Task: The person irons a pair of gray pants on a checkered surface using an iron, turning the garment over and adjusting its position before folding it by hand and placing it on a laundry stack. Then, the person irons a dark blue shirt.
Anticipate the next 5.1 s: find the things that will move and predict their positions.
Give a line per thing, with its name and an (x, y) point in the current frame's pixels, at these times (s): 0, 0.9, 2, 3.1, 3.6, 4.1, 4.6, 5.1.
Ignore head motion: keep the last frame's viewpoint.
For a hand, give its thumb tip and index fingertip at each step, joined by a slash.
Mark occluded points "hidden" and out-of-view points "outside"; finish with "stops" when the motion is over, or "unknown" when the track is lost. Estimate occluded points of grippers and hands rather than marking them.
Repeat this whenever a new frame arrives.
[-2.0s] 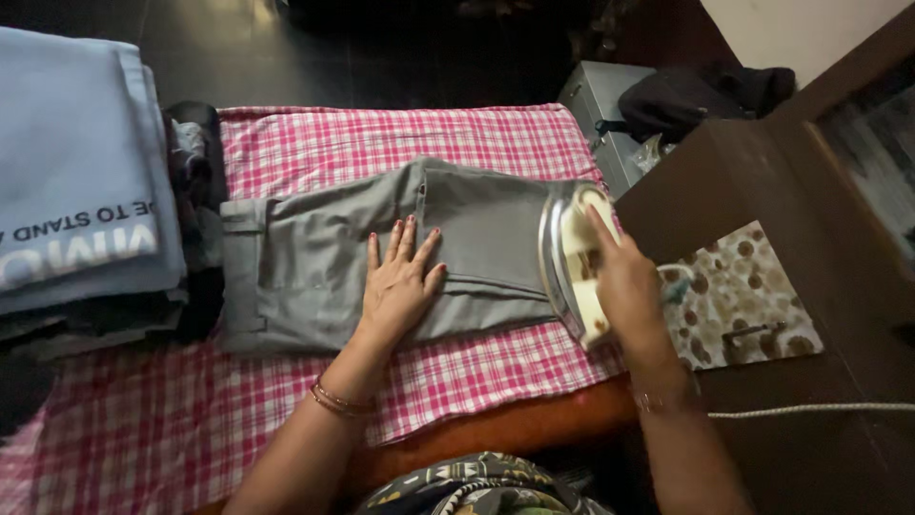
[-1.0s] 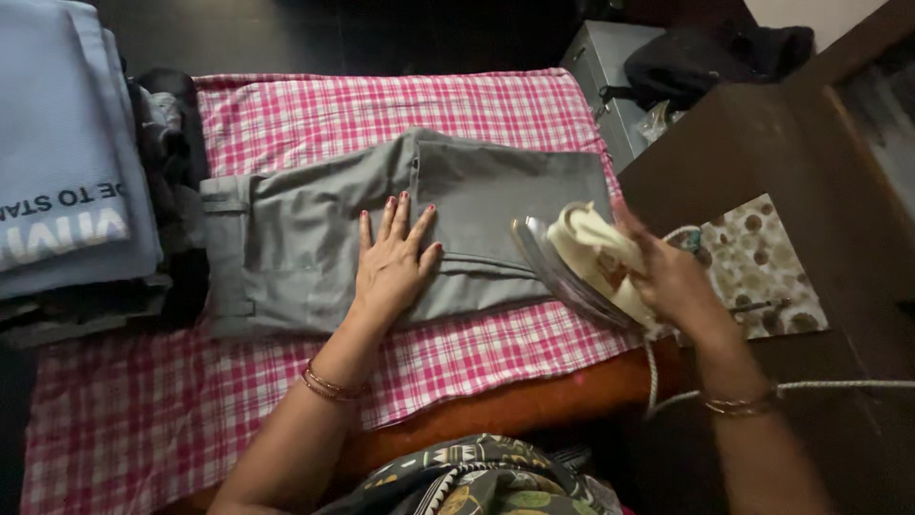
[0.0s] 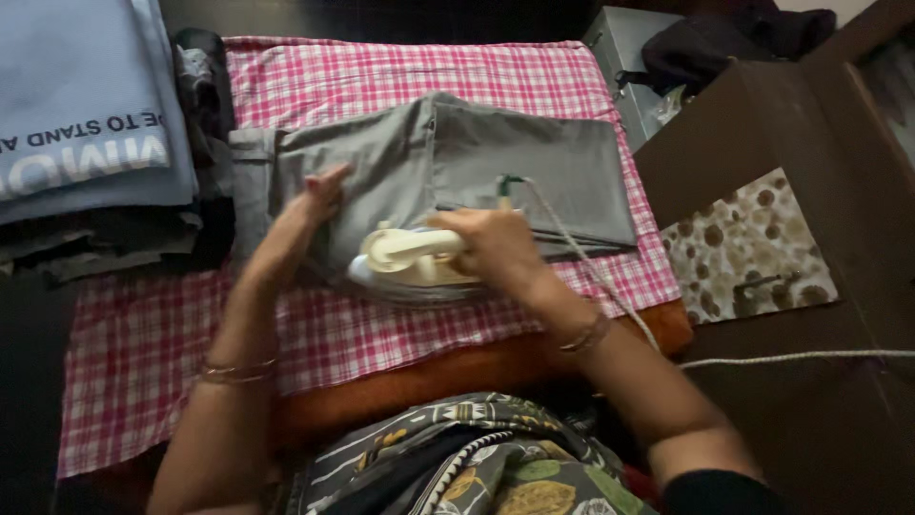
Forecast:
cream electric iron: (417, 265) (562, 264) (673, 302) (667, 284) (669, 284) (586, 227) (501, 221) (493, 174)
gray pants: (429, 193) (429, 193) (425, 196) (404, 197) (397, 202) stops
left hand: (312, 182)/(346, 173) (303, 199)/(329, 186) (458, 155)/(434, 100) (287, 191)/(267, 135) (358, 192)/(351, 144) (416, 172)/(408, 134) (404, 168)/(391, 127) (400, 169)/(387, 127)
right hand: (435, 255)/(424, 229) (619, 245)/(596, 236) (692, 295)/(707, 273) (643, 270)/(661, 246) (644, 265)/(663, 240) (607, 231)/(616, 198) (521, 219)/(497, 169) (514, 157)/(487, 103)

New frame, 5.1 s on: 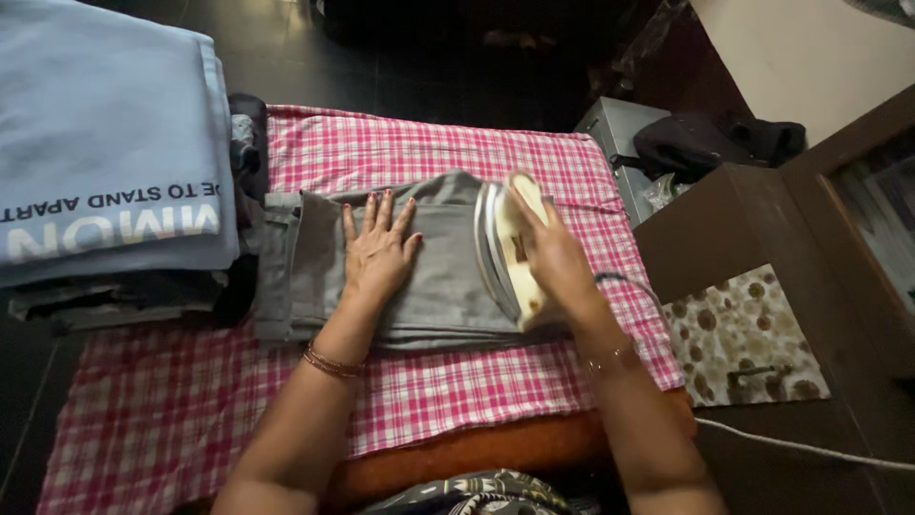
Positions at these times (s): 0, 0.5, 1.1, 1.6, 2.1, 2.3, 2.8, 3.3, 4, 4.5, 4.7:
cream electric iron: (512, 250) (537, 253) (564, 306) (552, 226) (525, 291) (504, 234) (502, 300) (438, 209) (394, 235) (391, 252) (394, 243)
left hand: (419, 235)/(410, 195) (420, 236)/(410, 196) (419, 238)/(409, 199) (417, 233)/(406, 196) (417, 236)/(407, 197) (417, 234)/(406, 196) (369, 241)/(358, 204) (362, 237)/(346, 198) (323, 213)/(315, 181) (423, 257)/(395, 208) (406, 258)/(400, 194)
right hand: (533, 236)/(512, 186) (562, 240)/(548, 190) (587, 302)/(575, 244) (576, 220)/(559, 163) (554, 288)/(524, 235) (532, 223)/(510, 173) (521, 301)/(493, 249) (460, 201)/(429, 146) (414, 225)/(380, 176) (432, 247)/(417, 202) (549, 213)/(553, 190)

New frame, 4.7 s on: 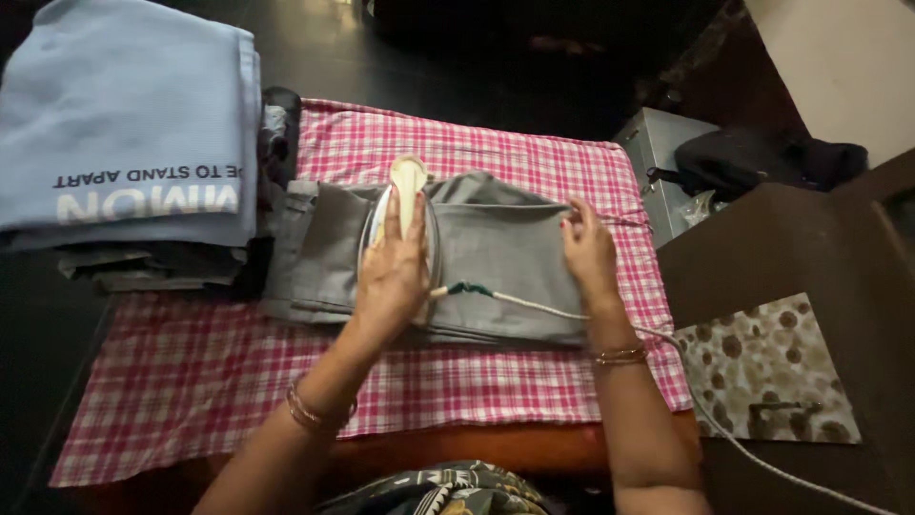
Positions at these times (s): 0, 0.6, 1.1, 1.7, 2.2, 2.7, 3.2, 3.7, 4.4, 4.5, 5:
cream electric iron: (403, 236) (402, 268) (412, 209) (399, 255) (423, 281) (479, 220) (456, 284) (511, 233) (541, 241) (547, 240) (531, 289)
left hand: (414, 251)/(412, 189) (384, 292)/(389, 220) (400, 208)/(407, 157) (388, 253)/(394, 196) (411, 285)/(424, 226) (467, 216)/(481, 164) (433, 283)/(456, 229) (498, 231)/(523, 178) (531, 235)/(558, 188) (539, 235)/(563, 186) (531, 290)/(546, 235)
right hand: (564, 218)/(571, 195) (554, 273)/(559, 242) (555, 271)/(554, 241) (549, 272)/(554, 241) (550, 273)/(554, 244) (552, 268)/(555, 241) (549, 265)/(553, 242) (555, 265)/(559, 238) (566, 253)/(571, 228) (570, 252)/(578, 227) (589, 255)/(582, 227)

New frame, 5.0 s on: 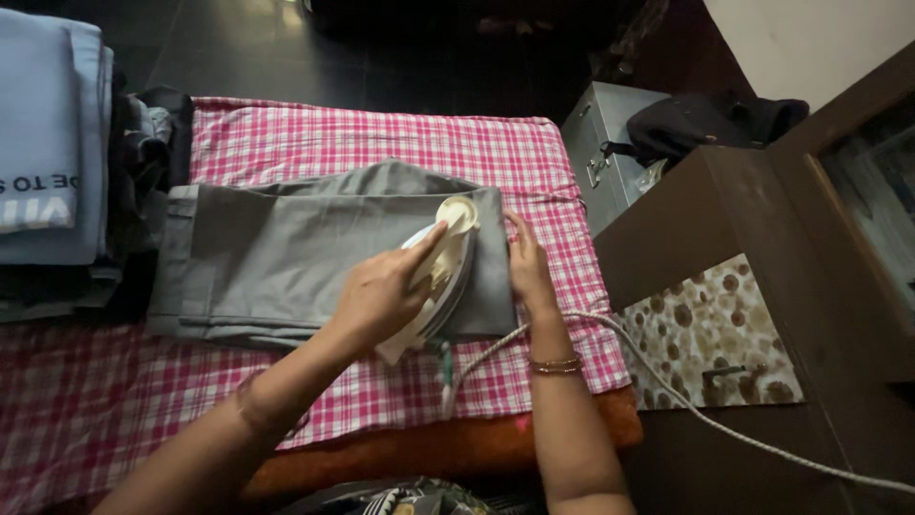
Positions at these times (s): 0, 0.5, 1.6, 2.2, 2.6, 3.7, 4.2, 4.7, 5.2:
cream electric iron: (435, 279) (459, 260) (426, 267) (390, 251) (344, 240) (271, 224) (367, 302) (295, 314) (414, 290)
left hand: (437, 280)/(444, 220) (476, 270)/(477, 209) (302, 233)/(283, 195) (253, 228)/(241, 195) (250, 224)/(239, 191) (236, 222)/(215, 188) (240, 222)/(223, 187) (230, 224)/(215, 190) (247, 229)/(221, 191)
right hand: (515, 237)/(506, 209) (477, 264)/(492, 216) (466, 274)/(444, 210) (423, 255)/(405, 196) (373, 236)/(352, 182) (325, 219)/(269, 157) (412, 297)/(372, 252) (340, 298)/(292, 269) (466, 283)/(433, 235)

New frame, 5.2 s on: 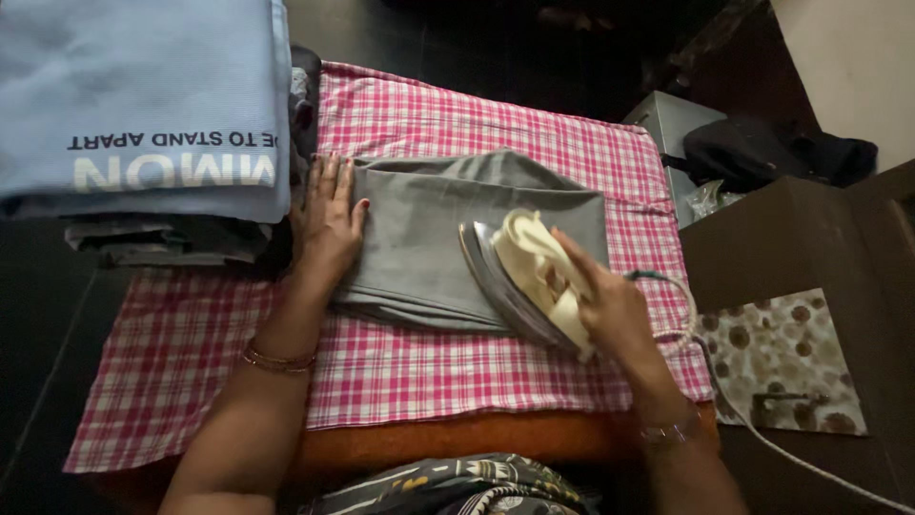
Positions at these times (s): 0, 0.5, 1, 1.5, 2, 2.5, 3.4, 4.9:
cream electric iron: (529, 283) (513, 232) (546, 240) (565, 264) (579, 211) (608, 303) (578, 294) (502, 185)
right hand: (579, 283)/(560, 233) (557, 235)/(544, 174) (587, 250)/(587, 192) (593, 274)/(605, 214) (619, 216)/(624, 158) (649, 316)/(655, 250) (623, 311)/(621, 250) (540, 188)/(531, 127)

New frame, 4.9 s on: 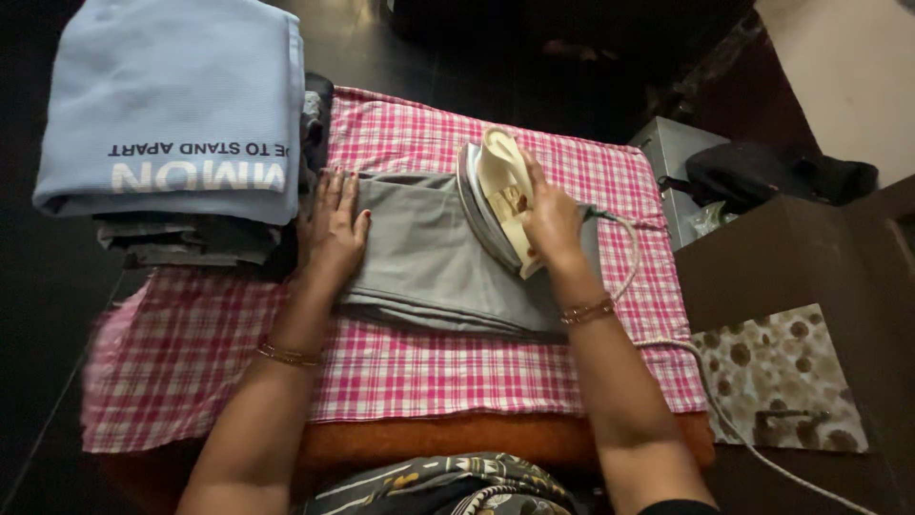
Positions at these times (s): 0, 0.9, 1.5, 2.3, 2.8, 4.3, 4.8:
cream electric iron: (497, 200) (464, 205) (438, 233) (435, 259) (430, 260) (412, 218) (465, 297)
right hand: (534, 204)/(525, 146) (507, 203)/(485, 147) (485, 227)/(459, 179) (488, 254)/(454, 203) (478, 258)/(445, 206) (451, 208)/(429, 162) (519, 295)/(490, 244)

